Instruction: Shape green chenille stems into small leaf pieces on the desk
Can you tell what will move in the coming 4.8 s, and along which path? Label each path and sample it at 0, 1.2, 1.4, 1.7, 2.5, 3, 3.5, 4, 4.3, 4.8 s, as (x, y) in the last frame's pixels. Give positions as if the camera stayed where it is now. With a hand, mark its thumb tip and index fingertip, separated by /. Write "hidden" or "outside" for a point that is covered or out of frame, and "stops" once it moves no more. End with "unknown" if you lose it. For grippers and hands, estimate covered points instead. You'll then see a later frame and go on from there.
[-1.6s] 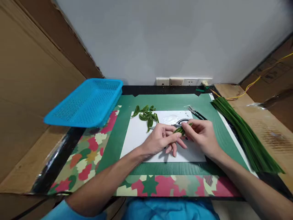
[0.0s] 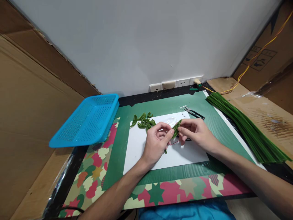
left hand: (177, 132)/(172, 131) (182, 135)/(179, 132) (184, 137)/(180, 136) (180, 132)/(181, 134) (178, 135)/(177, 138) (178, 133)/(177, 135) (178, 131)/(176, 135) (180, 133)/(178, 136) (179, 133)/(175, 137) (182, 136)/(176, 142)
right hand: (176, 130)/(178, 135) (178, 125)/(176, 126) (178, 128)/(175, 129) (178, 126)/(177, 127) (177, 134)/(173, 129) (177, 133)/(174, 128) (177, 128)/(176, 125) (179, 126)/(179, 120) (177, 127)/(178, 122) (175, 128)/(179, 129)

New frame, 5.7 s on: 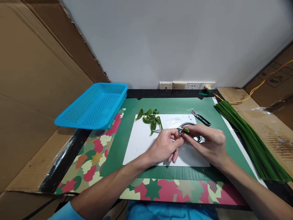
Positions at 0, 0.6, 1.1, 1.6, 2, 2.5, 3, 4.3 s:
left hand: (189, 138)/(181, 143) (189, 138)/(177, 143) (186, 139)/(179, 143) (185, 136)/(176, 142) (186, 139)/(176, 146) (187, 137)/(180, 143) (181, 126)/(186, 128) (189, 142)/(180, 138)
right hand: (185, 134)/(182, 130) (186, 132)/(183, 131) (185, 134)/(184, 132) (188, 130)/(185, 125) (188, 131)/(184, 127) (190, 130)/(184, 126) (190, 128)/(188, 124) (187, 132)/(187, 132)

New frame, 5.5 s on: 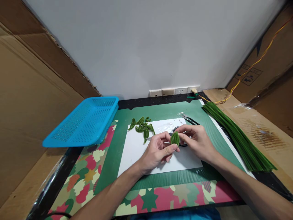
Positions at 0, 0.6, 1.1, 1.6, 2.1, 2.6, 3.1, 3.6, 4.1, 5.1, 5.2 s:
green chenille leaf: (175, 139) (174, 135) stops
left hand: (179, 145)/(171, 145) (175, 141)/(176, 143) (178, 143)/(176, 147) (175, 141)/(172, 148) (173, 137)/(172, 136) (173, 136)/(172, 136) (173, 136)/(172, 137) (174, 138)/(171, 140) (176, 139)/(172, 137) (175, 139)/(169, 139) (175, 139)/(169, 139)
right hand: (177, 134)/(175, 138) (179, 131)/(176, 130) (176, 133)/(173, 131) (172, 136)/(172, 138) (173, 137)/(174, 137) (173, 136)/(174, 138) (172, 137)/(174, 138) (173, 138)/(171, 136) (175, 138)/(170, 129) stops

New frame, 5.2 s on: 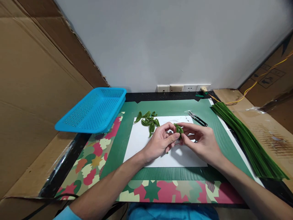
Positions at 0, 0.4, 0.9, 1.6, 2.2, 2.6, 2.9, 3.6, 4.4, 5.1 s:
green chenille leaf: (179, 130) (179, 129) (179, 130) (178, 129) (179, 128) (182, 126) (179, 123) (184, 127) (183, 127) (179, 137)
left hand: (182, 135)/(175, 134) (181, 133)/(176, 134) (180, 131)/(178, 134) (178, 128)/(177, 129) (178, 133)/(175, 121) (176, 130)/(175, 126) (177, 131)/(175, 132) (177, 135)/(179, 133) (180, 131)/(175, 129) (185, 138)/(183, 142)
right hand: (180, 135)/(175, 125) (179, 134)/(175, 124) (180, 134)/(176, 124) (183, 129)/(178, 120) (185, 128)/(182, 124) (188, 123)/(186, 122) (185, 131)/(186, 120) (186, 127)/(186, 113) (183, 130)/(181, 123) (183, 134)/(176, 129)

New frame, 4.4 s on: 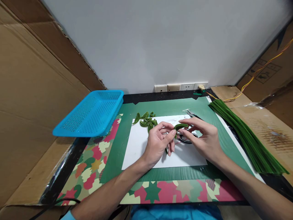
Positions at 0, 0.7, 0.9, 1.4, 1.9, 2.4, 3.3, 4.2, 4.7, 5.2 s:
green chenille leaf: (181, 126) (177, 137) (177, 138) (177, 138) (178, 136) (184, 132) (180, 138) (180, 137) (179, 134) (179, 127)
left hand: (178, 131)/(173, 129) (183, 138)/(181, 142) (184, 139)/(181, 142) (183, 141)/(180, 143) (183, 139)/(184, 145) (181, 138)/(185, 149) (181, 134)/(183, 139) (175, 136)/(172, 150) (177, 135)/(174, 143) (176, 132)/(173, 131)
right hand: (181, 130)/(179, 123) (181, 133)/(174, 130) (181, 134)/(174, 132) (180, 137)/(173, 134) (181, 134)/(176, 133) (189, 132)/(185, 127) (181, 134)/(175, 131) (180, 136)/(177, 139) (180, 133)/(176, 135) (185, 129)/(178, 124)

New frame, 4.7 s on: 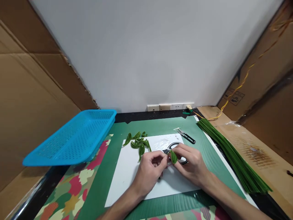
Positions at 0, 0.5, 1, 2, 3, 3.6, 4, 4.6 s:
green chenille leaf: (173, 156) (173, 149) (176, 148) (173, 155) (146, 128) (139, 132) (136, 132) (137, 142)
left hand: (171, 158)/(168, 167) (170, 155)/(167, 154) (171, 153)/(171, 145) (174, 163)/(177, 163) (149, 135)/(145, 130) (136, 132)/(138, 136) (133, 132)/(134, 135) (142, 144)/(146, 140)
right hand: (173, 156)/(170, 158) (179, 152)/(171, 146) (179, 149)/(173, 146) (177, 152)/(171, 149) (176, 149)/(174, 151) (173, 155)/(171, 154) (175, 156)/(170, 153) (179, 157)/(170, 149)

